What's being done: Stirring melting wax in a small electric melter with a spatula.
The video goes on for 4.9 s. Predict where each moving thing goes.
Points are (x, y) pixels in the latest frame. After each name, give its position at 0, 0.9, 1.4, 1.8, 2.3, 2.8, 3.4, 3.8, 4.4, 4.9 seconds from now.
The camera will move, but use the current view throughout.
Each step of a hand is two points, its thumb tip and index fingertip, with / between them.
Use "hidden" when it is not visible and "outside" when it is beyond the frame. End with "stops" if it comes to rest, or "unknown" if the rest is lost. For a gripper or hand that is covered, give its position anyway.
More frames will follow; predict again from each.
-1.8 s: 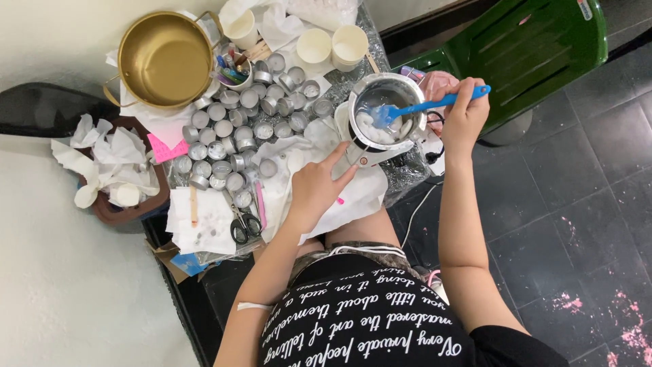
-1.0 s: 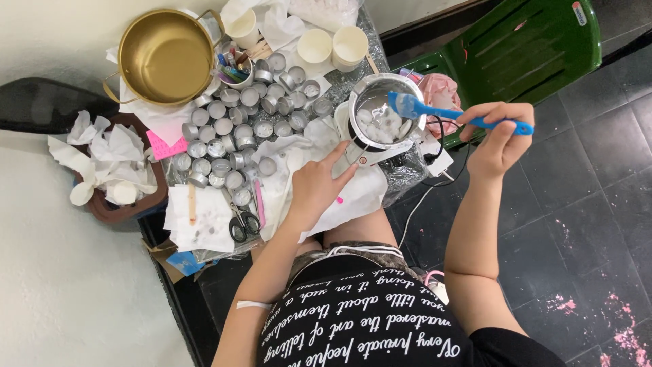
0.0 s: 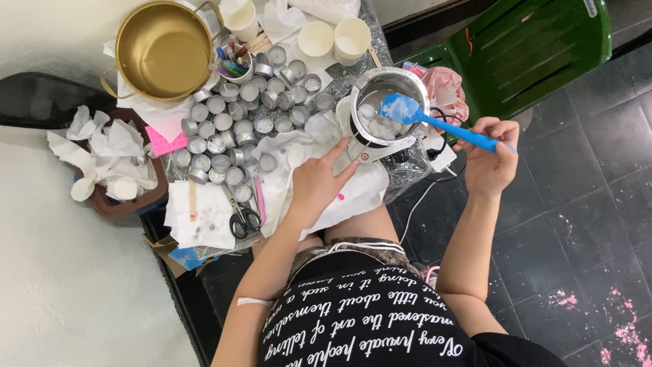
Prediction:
blue silicone spatula: (444, 126) (440, 123) (419, 115) (468, 113) (427, 97) (446, 88) (459, 111) (430, 105) (450, 101) (395, 124)
right hand: (501, 142)/(496, 133) (461, 134)/(458, 131) (457, 124)/(448, 120) (521, 102)/(505, 105) (445, 58)/(439, 69) (465, 58)/(456, 64) (521, 89)/(497, 94) (477, 84)/(477, 87) (491, 92)/(481, 84) (414, 138)/(405, 125)

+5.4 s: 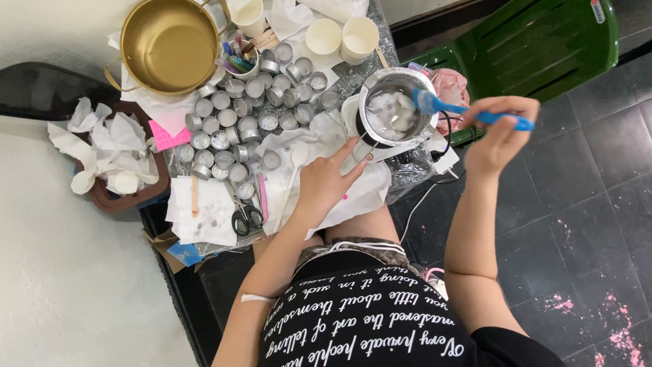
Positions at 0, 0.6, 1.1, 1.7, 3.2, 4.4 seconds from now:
blue silicone spatula: (471, 113) (451, 122) (426, 116) (427, 116) (432, 125) (455, 112)
right hand: (513, 120)/(496, 108) (492, 125)/(469, 119) (455, 118)/(442, 113) (460, 117)/(444, 112) (464, 132)/(451, 121) (519, 120)/(497, 108)

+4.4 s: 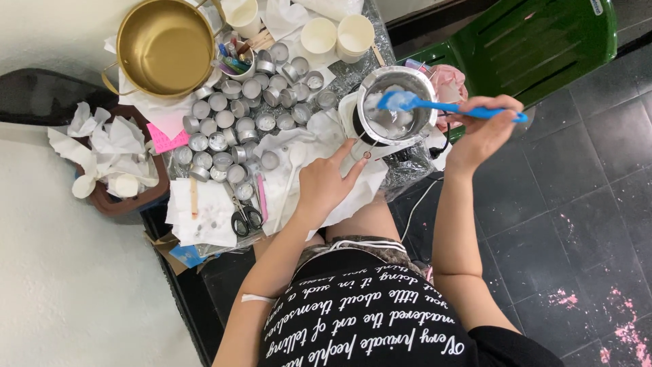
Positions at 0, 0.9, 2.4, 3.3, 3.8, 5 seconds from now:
blue silicone spatula: (451, 108) (454, 102) (461, 137) (470, 133) (474, 126) (461, 132)
left hand: (364, 163)/(353, 139) (364, 163)/(353, 140) (370, 174)/(354, 136) (300, 205)/(281, 180) (302, 204)/(287, 181) (325, 172)/(330, 168)
right hand: (515, 115)/(494, 103) (509, 110)/(490, 95) (507, 164)/(496, 142) (520, 160)/(514, 144) (533, 150)/(520, 140) (494, 165)/(497, 152)

